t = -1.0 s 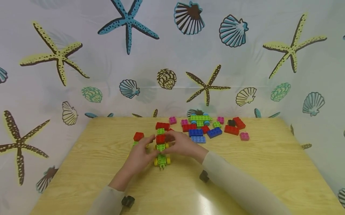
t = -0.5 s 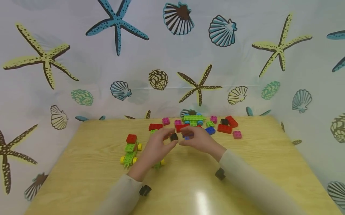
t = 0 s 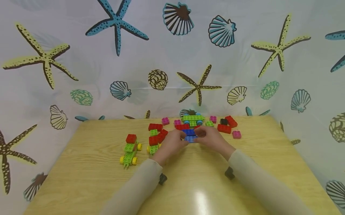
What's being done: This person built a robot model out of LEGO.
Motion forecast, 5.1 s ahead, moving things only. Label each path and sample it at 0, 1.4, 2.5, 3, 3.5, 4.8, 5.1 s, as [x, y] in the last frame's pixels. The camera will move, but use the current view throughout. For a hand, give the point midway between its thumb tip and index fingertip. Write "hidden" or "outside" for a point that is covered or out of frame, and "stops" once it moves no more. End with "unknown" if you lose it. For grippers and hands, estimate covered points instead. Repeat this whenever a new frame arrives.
light blue flat LEGO plate: [190, 139] [198, 168] stops
long red LEGO brick: [224, 128] [224, 128] [224, 128] [224, 128] [224, 128] [222, 126] [217, 139]
left hand: [177, 136] [181, 162] stops
right hand: [182, 133] [190, 160] [190, 161] [190, 160] [206, 135] [209, 126] [203, 135]

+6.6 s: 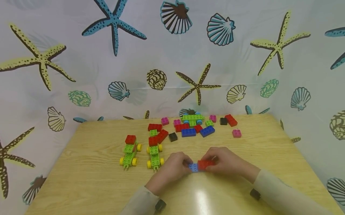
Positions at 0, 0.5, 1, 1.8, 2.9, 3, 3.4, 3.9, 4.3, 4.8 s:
left hand: [182, 162] [182, 162] [182, 162] [181, 162] [139, 135] [128, 127] [129, 121] [143, 123] stops

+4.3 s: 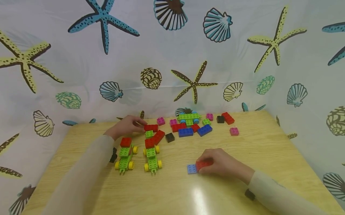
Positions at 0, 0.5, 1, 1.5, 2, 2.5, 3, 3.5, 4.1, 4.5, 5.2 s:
long red LEGO brick: [151, 128] [148, 127] [141, 122] [144, 128] [180, 168] [189, 171] stops
left hand: [141, 126] [139, 125] [132, 121] [132, 127] [165, 160] [174, 166] stops
right hand: [186, 161] [186, 161] [186, 161] [186, 161] [186, 162] [187, 164] [183, 165] [183, 166] [188, 163] [194, 163] [194, 163]

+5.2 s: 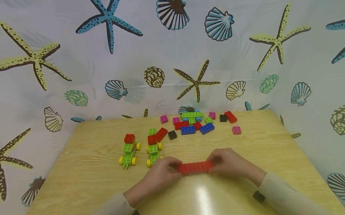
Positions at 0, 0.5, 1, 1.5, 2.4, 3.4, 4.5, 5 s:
light blue flat LEGO plate: hidden hidden [153, 154] [134, 142] [137, 141] [142, 141] [142, 141] [143, 138]
long red LEGO brick: [204, 167] [189, 158] [163, 148] [144, 136] [147, 136] [151, 136] [151, 135] [151, 132]
long red LEGO brick: [187, 169] [170, 162] [144, 147] [125, 135] [129, 135] [134, 135] stops
left hand: [173, 164] [157, 158] [131, 142] [115, 132] [119, 131] [122, 131] stops
right hand: [195, 161] [181, 153] [158, 145] [140, 135] [143, 135] [147, 134] [146, 133] [146, 130]

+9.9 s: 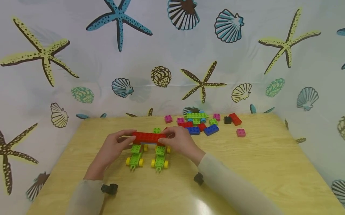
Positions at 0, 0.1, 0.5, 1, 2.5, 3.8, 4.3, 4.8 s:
light blue flat LEGO plate: [149, 143] [149, 143] [154, 144] [179, 148] [199, 144] stops
long red LEGO brick: [158, 139] [158, 138] [162, 139] [188, 142] [208, 138] stops
long red LEGO brick: [141, 137] [141, 137] [145, 139] [170, 143] [191, 139] stops
green LEGO car with yellow wheels and red top block: [136, 153] [136, 153] [142, 154] [167, 159] [188, 155] stops
green LEGO car with yellow wheels and red top block: [160, 155] [160, 154] [166, 154] [193, 158] [212, 154] stops
left hand: [131, 131] [132, 131] [135, 133] [158, 139] [177, 134] stops
right hand: [152, 135] [153, 135] [157, 134] [182, 137] [201, 133] [214, 117] [213, 116] [211, 118]

